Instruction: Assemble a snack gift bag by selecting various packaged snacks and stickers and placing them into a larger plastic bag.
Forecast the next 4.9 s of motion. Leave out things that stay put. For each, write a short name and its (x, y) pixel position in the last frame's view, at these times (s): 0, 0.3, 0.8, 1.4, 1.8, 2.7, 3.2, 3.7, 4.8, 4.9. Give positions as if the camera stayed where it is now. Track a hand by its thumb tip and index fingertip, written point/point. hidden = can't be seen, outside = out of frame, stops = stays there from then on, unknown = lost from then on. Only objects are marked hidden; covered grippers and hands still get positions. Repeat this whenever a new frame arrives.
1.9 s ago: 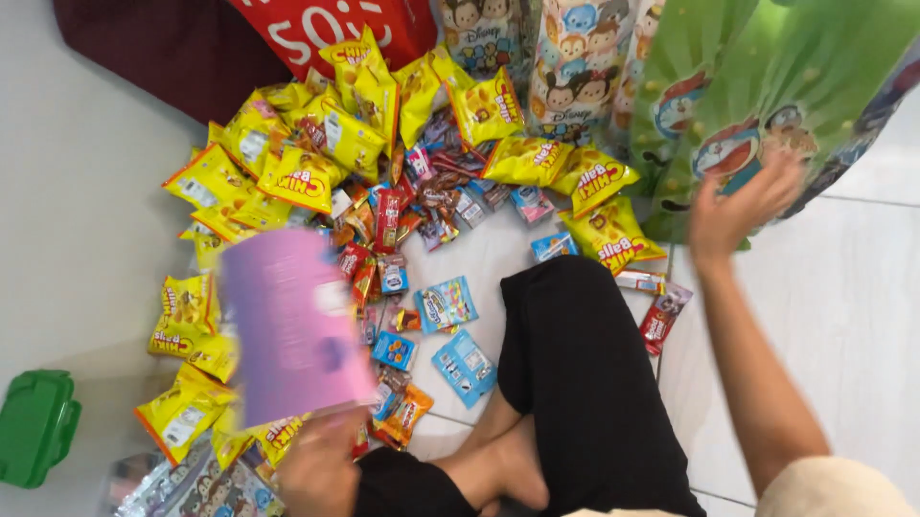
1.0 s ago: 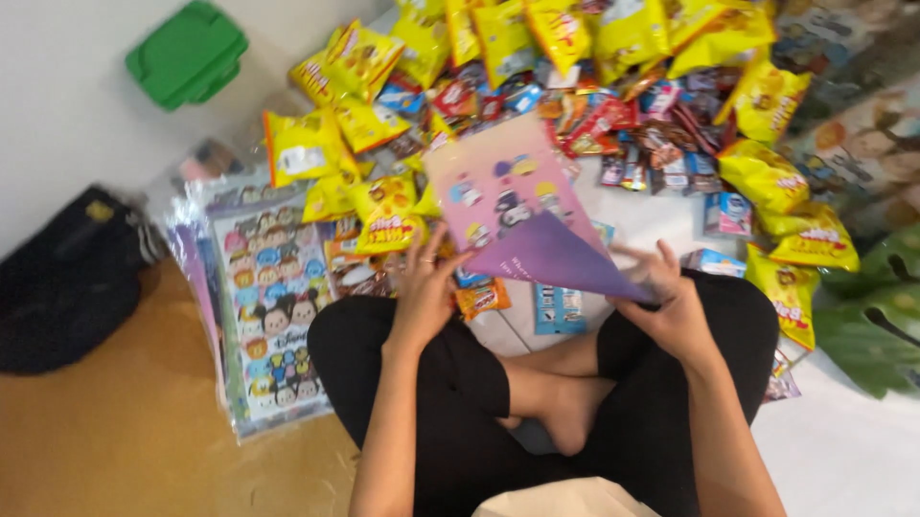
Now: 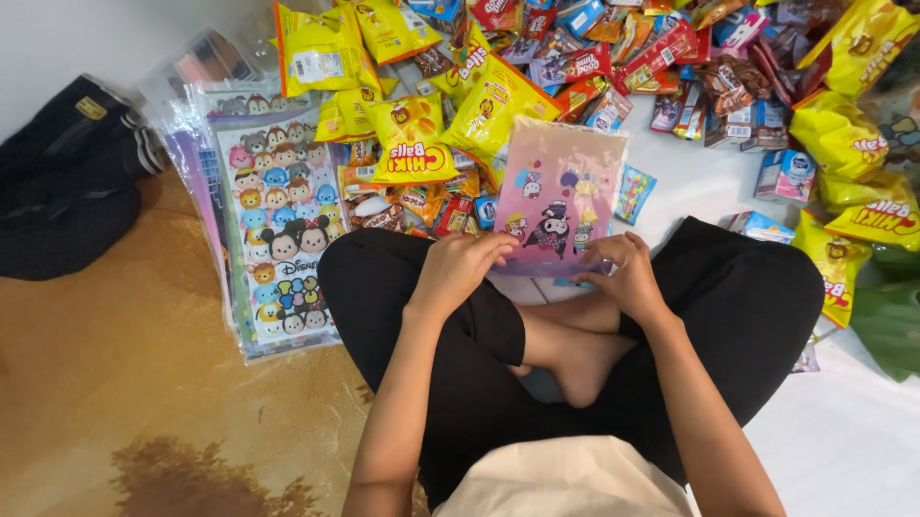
pink and purple cartoon gift bag: (561, 198) (563, 197) (586, 197) (600, 191) (600, 195) (589, 195) (596, 200) (614, 206) (599, 198) (596, 197)
blue and brown milk carton: (730, 125) (730, 125) (730, 125) (719, 127) (641, 232) (578, 266) stops
small red snack packet: (454, 214) (454, 214) (454, 214) (454, 214) (454, 214) (454, 214) (452, 205) (625, 285) (564, 249) (564, 249)
left hand: (512, 252)/(518, 246) (531, 263)/(534, 251) (509, 265)/(533, 257) (516, 272)/(541, 233) (526, 266)/(547, 236) (536, 256)/(548, 233) (456, 204)/(455, 196) (607, 283)/(601, 273) (466, 194)/(471, 176) (466, 193)/(470, 186)
right hand: (572, 281)/(587, 267) (575, 281)/(589, 270) (630, 246)/(633, 210) (706, 150)/(718, 150) (623, 263)/(642, 223) (625, 261)/(597, 241) (635, 258)/(618, 250) (630, 251)/(617, 237) stops

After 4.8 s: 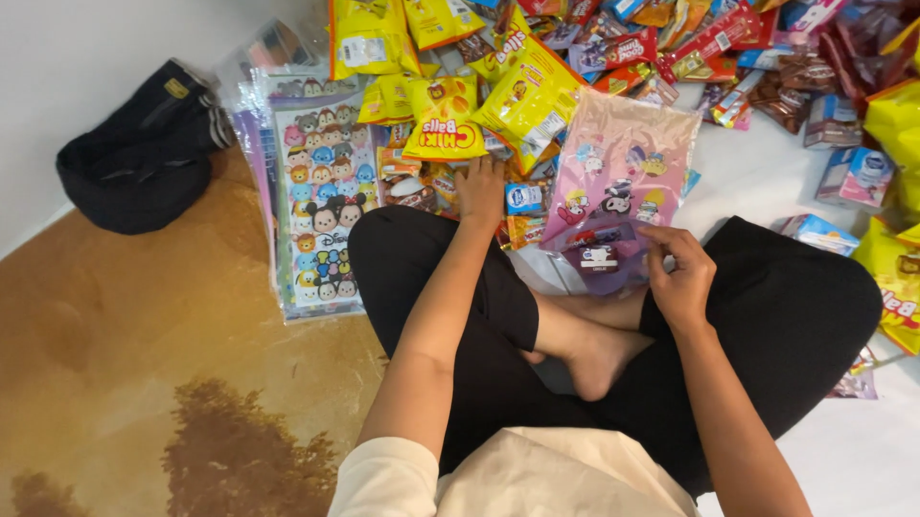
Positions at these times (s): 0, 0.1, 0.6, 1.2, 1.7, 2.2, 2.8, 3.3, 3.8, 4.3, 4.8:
pink and purple cartoon gift bag: (621, 187) (618, 185) (619, 187) (625, 190) (622, 186) (619, 190) (630, 190) (636, 192) (617, 188) (556, 182) (547, 184)
small orange snack packet: (486, 167) (483, 168) (564, 185) hidden hidden hidden hidden hidden hidden hidden hidden
red and gold wafer packet: (508, 228) (508, 228) (508, 228) (508, 228) (518, 251) (513, 253) (632, 257) (635, 260) (581, 228) stops
left hand: (494, 180)/(500, 163) (494, 179)/(499, 172) (550, 187)/(556, 173) (599, 240)/(594, 250) (511, 229)/(515, 222) (497, 233)/(499, 224) (616, 258)/(617, 247) (608, 253)/(613, 246) (545, 249)/(561, 236) (518, 248)/(534, 213) (514, 248)/(531, 215)
right hand: (656, 244)/(639, 231) (657, 242)/(640, 229) (654, 239)/(639, 230) (653, 242)/(639, 231) (655, 240)/(641, 228) (654, 244)/(642, 231) (654, 251)/(642, 239) (663, 254)/(672, 236) (625, 248)/(634, 217) (631, 233)/(646, 213) (617, 249)/(645, 217)

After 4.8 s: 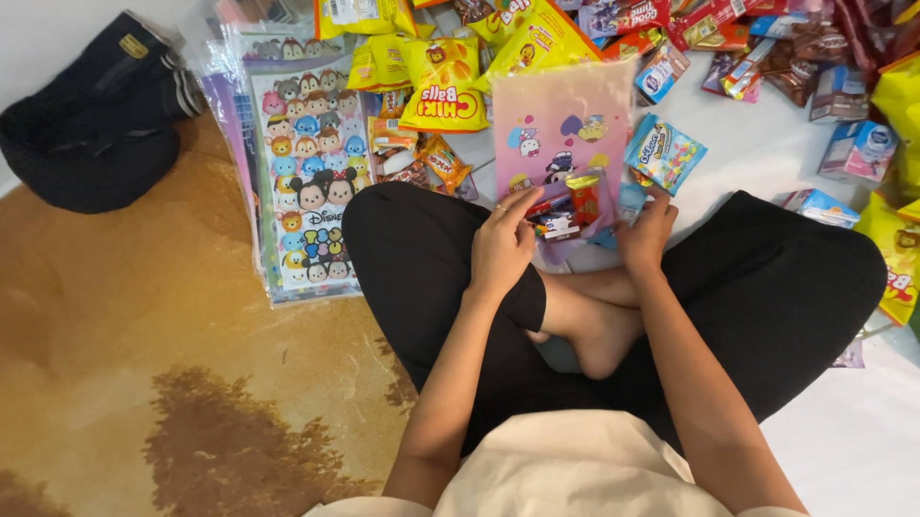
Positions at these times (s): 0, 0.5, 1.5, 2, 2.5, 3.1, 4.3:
pink and purple cartoon gift bag: (561, 155) (562, 155) (559, 159) (558, 168) (557, 175) (558, 138) (558, 149)
yellow Chiki Balls bag: hidden hidden outside outside outside (578, 196) (572, 211)
flat light blue candy packet: (627, 213) (655, 206) stops
right hand: (620, 224)/(650, 191) (670, 218)/(706, 195) (705, 43)/(734, 2) outside outside (619, 198)/(595, 158) (614, 204)/(613, 193)

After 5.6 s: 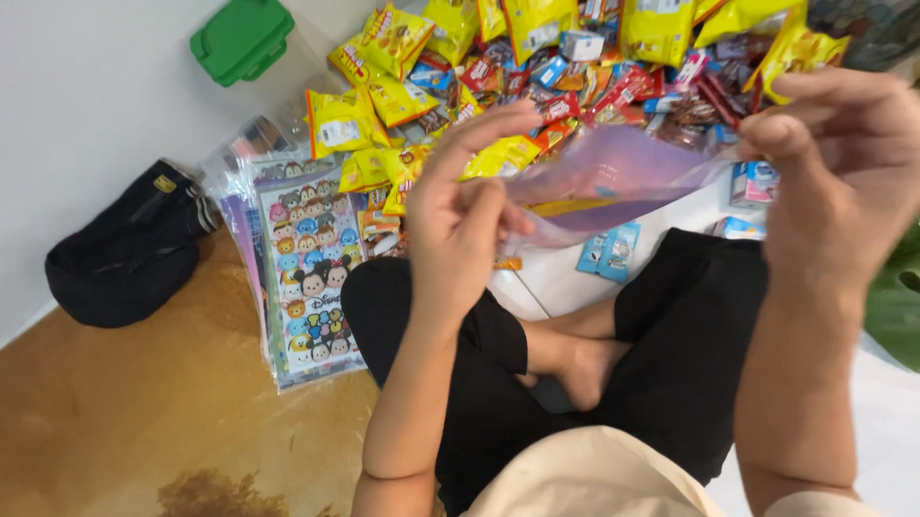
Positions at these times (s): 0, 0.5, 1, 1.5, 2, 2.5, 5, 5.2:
pink and purple cartoon gift bag: (611, 187) (502, 217) outside outside outside outside hidden hidden
Disney Tsum Tsum gift bag: (313, 270) (313, 270) (313, 270) (313, 270) (313, 270) (313, 270) (446, 192) (506, 362)
left hand: (496, 185)/(530, 128) (492, 201)/(461, 143) (450, 239)/(424, 214) (546, 296)/(548, 308) (568, 320)/(551, 322) (521, 323)/(531, 323) (458, 321)/(468, 329) (479, 374)/(480, 381)
right hand: (759, 109)/(798, 90) (573, 232)/(578, 233) outside outside outside outside (593, 249)/(600, 206) (535, 271)/(521, 205)

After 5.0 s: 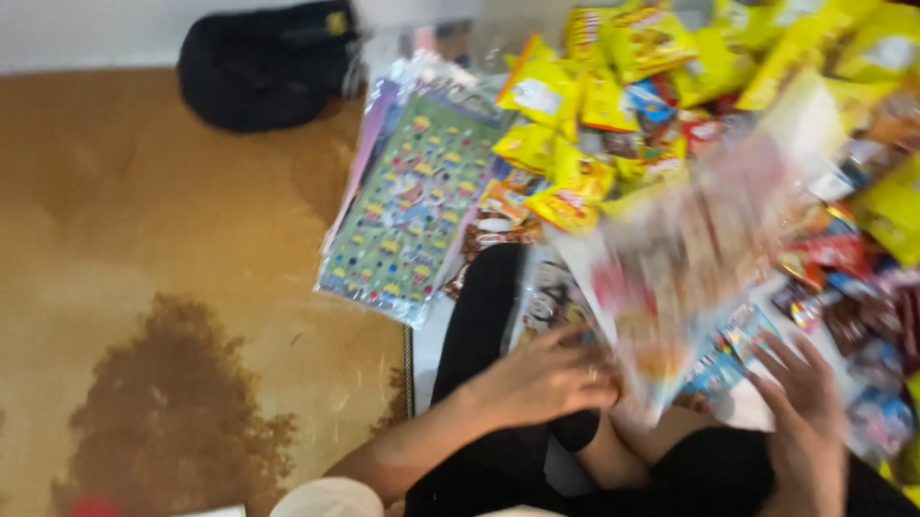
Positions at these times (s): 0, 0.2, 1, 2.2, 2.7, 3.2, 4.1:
Disney Tsum Tsum gift bag: (690, 251) (602, 435) (661, 412) (714, 270) (722, 280) (728, 275) (713, 295)
small blue and white milk carton: (611, 283) (611, 283) hidden hidden hidden hidden (600, 255)
small blue cookie packet: (667, 288) (667, 288) hidden (606, 281) (618, 289) (611, 271) hidden
left hand: (592, 373)/(601, 389) (561, 424)/(557, 431) (707, 354)/(724, 376) (627, 315)/(619, 305) (630, 319)/(635, 286) (630, 311)/(643, 310) (622, 276)/(622, 269)
right hand: (756, 385)/(794, 351) (692, 372)/(724, 300) (601, 473)/(609, 473) (780, 375)/(783, 351) (690, 360)/(707, 353) (684, 360)/(708, 340) (687, 376)/(693, 335)

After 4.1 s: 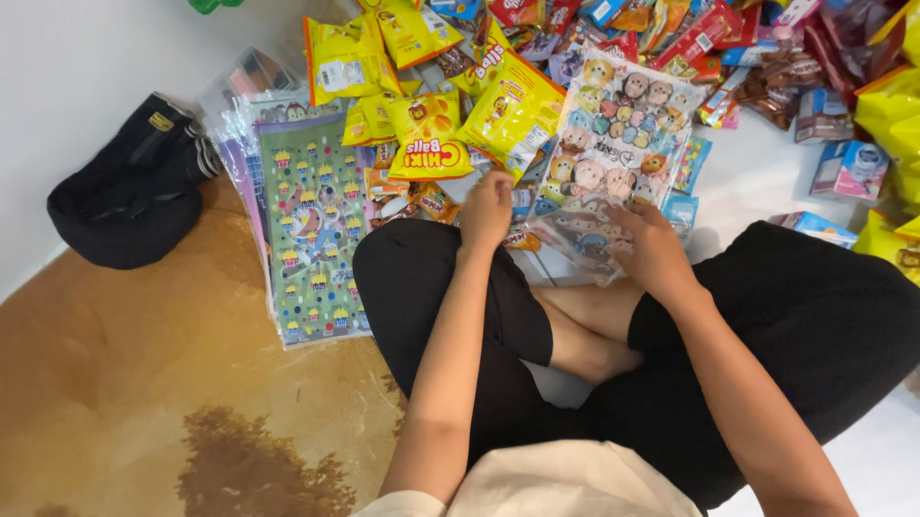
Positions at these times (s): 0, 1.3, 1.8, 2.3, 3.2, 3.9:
small blue and white milk carton: (497, 178) hidden (588, 231) (589, 219) stops
orange biscuit packet: (523, 240) (523, 240) (523, 240) (526, 249) (566, 206) hidden
left hand: (515, 191)/(515, 183) (580, 222)/(604, 215) (584, 216)/(602, 199) (522, 235)/(525, 224) (563, 209)/(574, 200) (470, 186)/(469, 168)
right hand: (621, 252)/(607, 210) (626, 236)/(616, 185) (620, 237)/(613, 187) (623, 235)/(617, 185) (626, 234)/(618, 183) (617, 234)/(605, 183)

